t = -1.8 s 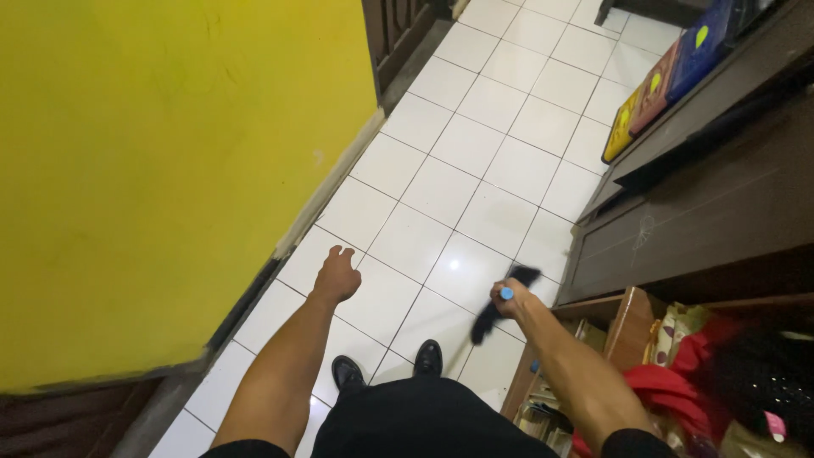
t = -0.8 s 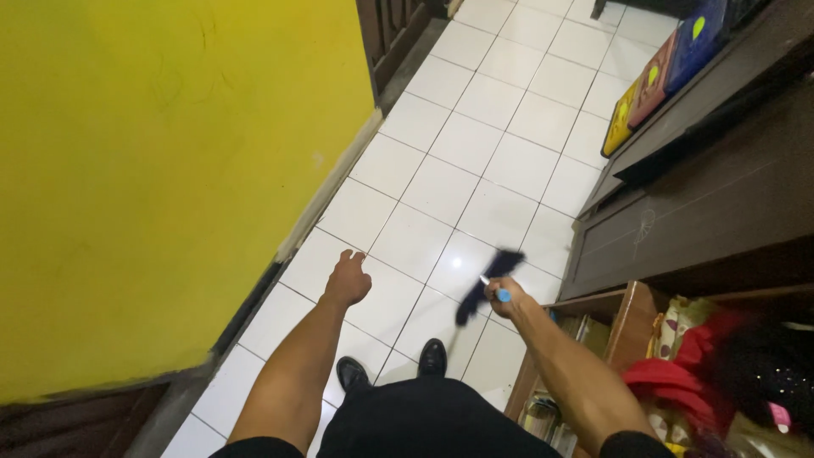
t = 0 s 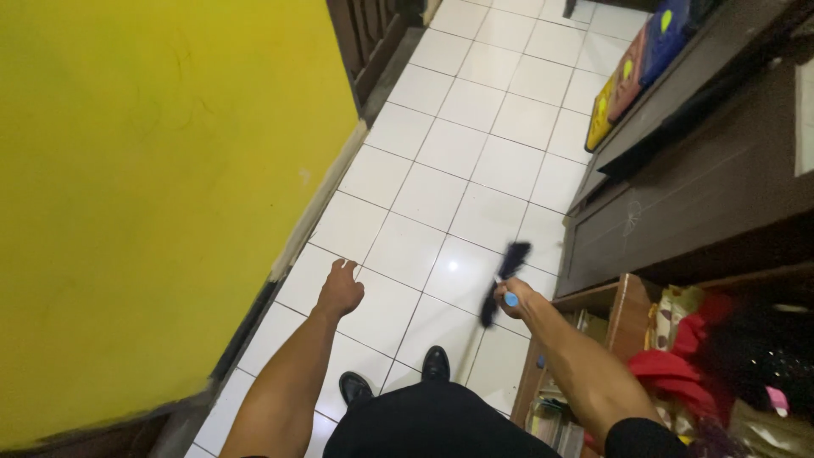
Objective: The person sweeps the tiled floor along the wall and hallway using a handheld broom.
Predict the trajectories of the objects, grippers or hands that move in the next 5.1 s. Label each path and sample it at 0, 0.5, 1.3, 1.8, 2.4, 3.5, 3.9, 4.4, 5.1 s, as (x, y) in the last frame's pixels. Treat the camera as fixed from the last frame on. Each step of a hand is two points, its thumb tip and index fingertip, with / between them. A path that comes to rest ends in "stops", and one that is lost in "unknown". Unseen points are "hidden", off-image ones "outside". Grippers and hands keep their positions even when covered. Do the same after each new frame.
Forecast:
broom with dark bristles and blue-tipped handle: (502, 282) (472, 254) (452, 247) (497, 302) (471, 265) (502, 287) (440, 252) (504, 302) (492, 278)
left hand: (356, 285)/(353, 263) (353, 286)/(347, 264) (347, 291)/(343, 268) (344, 291)/(337, 268) (337, 296)/(328, 274) (346, 295)/(340, 273) (338, 297)/(331, 275) (350, 290)/(343, 267) (355, 293)/(348, 270)
right hand: (497, 283)/(502, 285) (483, 265)/(482, 270) (476, 264)/(476, 270) (482, 286)/(486, 288) (472, 263)/(474, 269) (485, 276)/(486, 278) (473, 263)/(475, 268) (484, 276)/(486, 281) (485, 276)/(488, 280)

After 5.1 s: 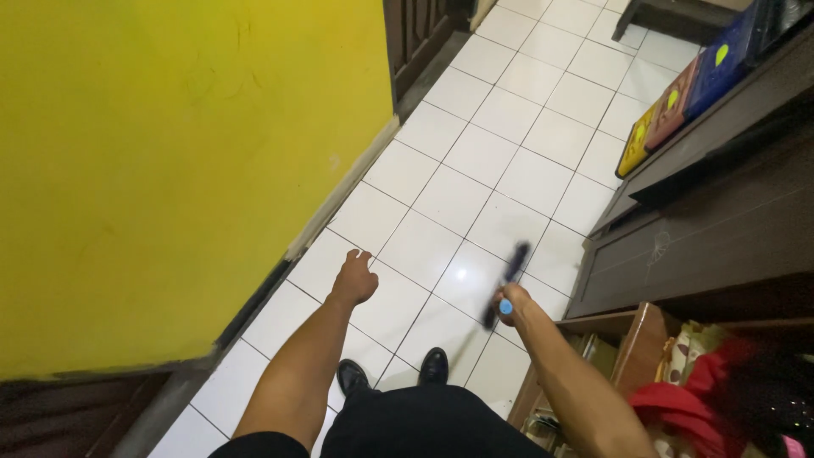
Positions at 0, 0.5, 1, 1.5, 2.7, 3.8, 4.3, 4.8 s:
broom with dark bristles and blue-tipped handle: (506, 288) (465, 289) (488, 279) (437, 276) (434, 218) (433, 207) (413, 259) (416, 227)
left hand: (370, 277)/(366, 254) (364, 288)/(360, 266) (358, 281)/(355, 259) (320, 279)/(318, 256) (310, 261)/(302, 243) (323, 263)/(313, 246) (324, 258)/(315, 241) (324, 253)/(314, 237)
right hand: (500, 285)/(502, 289) (471, 289)/(472, 293) (488, 283)/(487, 285) (445, 281)/(444, 284) (439, 231)/(440, 237) (442, 219)/(443, 226) (441, 247)/(443, 252) (433, 234)/(435, 238)

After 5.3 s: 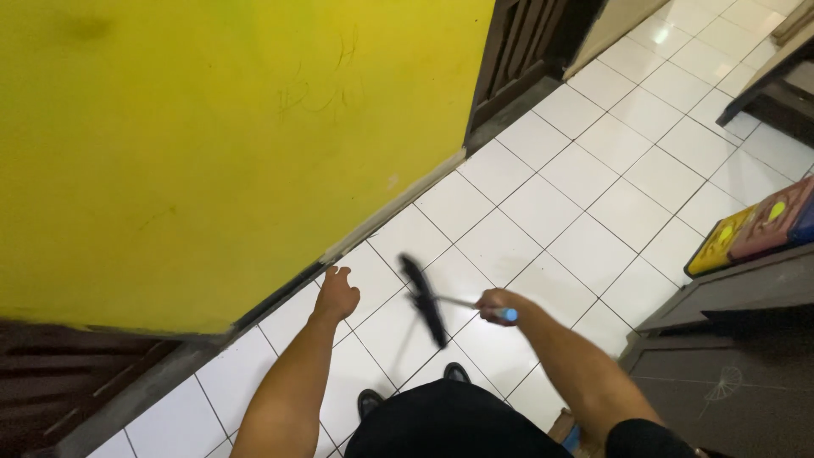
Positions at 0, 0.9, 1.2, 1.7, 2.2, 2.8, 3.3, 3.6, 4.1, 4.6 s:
broom with dark bristles and blue-tipped handle: (449, 300) (437, 318) (486, 272) (407, 314) (493, 263) (413, 313) (472, 258) (398, 304) (434, 281) (360, 323)
left hand: (351, 291)/(346, 270) (349, 290)/(344, 269) (350, 291)/(343, 270) (351, 293)/(348, 276) (346, 302)/(338, 281) (342, 301)/(335, 280) (341, 302)/(336, 281) (344, 299)/(337, 279) (308, 306)/(303, 284) (300, 307)/(295, 285)
right hand: (479, 302)/(476, 310) (468, 312)/(467, 322) (488, 295)/(487, 302) (440, 314)/(439, 320) (493, 291)/(491, 297) (449, 309)/(449, 314) (475, 283)/(475, 287) (429, 306)/(429, 311) (448, 292)/(447, 297) (399, 320)/(398, 326)

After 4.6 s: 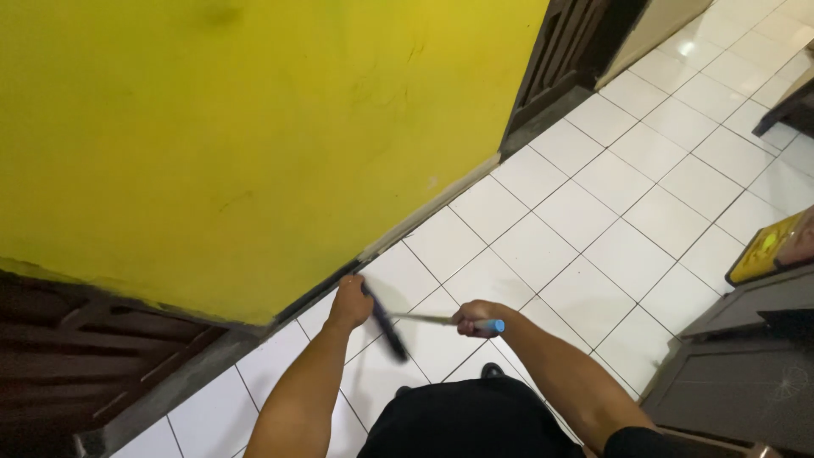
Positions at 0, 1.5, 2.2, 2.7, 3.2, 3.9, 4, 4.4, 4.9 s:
broom with dark bristles and blue-tipped handle: (417, 318) (466, 272) (381, 334) (463, 257) (430, 291) (448, 261) (437, 280) (510, 243) (473, 260)
left hand: (366, 298)/(360, 278) (324, 323)/(318, 302) (304, 344)/(295, 323) (339, 327)/(329, 307) (373, 297)/(362, 278) (399, 277)/(388, 261) (403, 271)/(392, 254) (406, 274)/(396, 258) (433, 248)/(425, 231)
right hand: (456, 317)/(454, 324) (455, 300)/(459, 303) (403, 328)/(406, 332) (449, 281)/(448, 285) (456, 284)/(457, 286) (467, 263)/(467, 266) (467, 273)/(467, 277) (522, 252)/(521, 255) (497, 270)/(495, 277)

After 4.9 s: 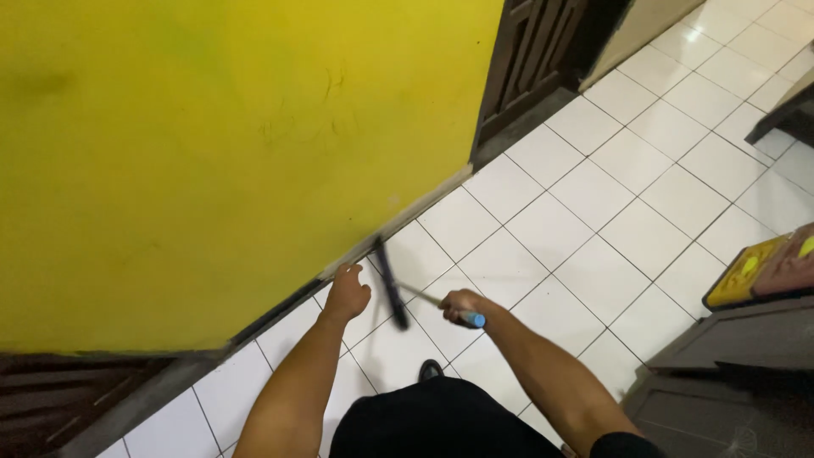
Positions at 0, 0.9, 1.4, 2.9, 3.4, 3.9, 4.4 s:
broom with dark bristles and blue-tipped handle: (416, 293) (445, 291) (496, 294) (471, 330) (537, 300) (433, 310) (437, 264)
left hand: (364, 288)/(358, 267) (385, 279)/(383, 260) (400, 284)/(400, 265) (465, 294)/(470, 275) (433, 296)/(434, 276) (375, 293)/(370, 272) (341, 303)/(333, 283)
right hand: (440, 304)/(439, 310) (473, 306)/(471, 311) (507, 323)/(507, 331) (497, 359)/(497, 367) (527, 336)/(523, 344) (460, 317)/(459, 323) (442, 293)/(446, 299)

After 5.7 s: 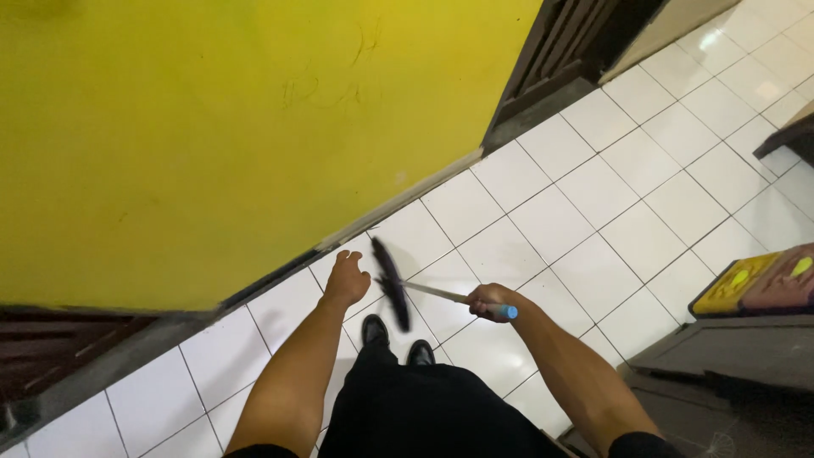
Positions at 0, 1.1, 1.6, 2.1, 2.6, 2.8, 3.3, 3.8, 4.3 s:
broom with dark bristles and blue-tipped handle: (426, 289) (409, 235) (409, 221) (415, 225) (440, 201) (418, 228) (531, 196) (468, 223) (540, 197)
left hand: (364, 275)/(358, 255) (306, 225)/(304, 208) (319, 213)/(318, 194) (323, 203)/(321, 186) (359, 183)/(358, 167) (373, 175)/(373, 159) (399, 173)/(399, 160) (433, 167)/(433, 154) (436, 175)/(438, 163)
right hand: (472, 298)/(470, 305) (425, 244)/(425, 249) (423, 229)/(422, 236) (438, 229)/(436, 236) (455, 217)/(451, 224) (458, 236)/(455, 245) (520, 230)/(520, 236) (500, 240)/(496, 247) (543, 230)/(541, 238)

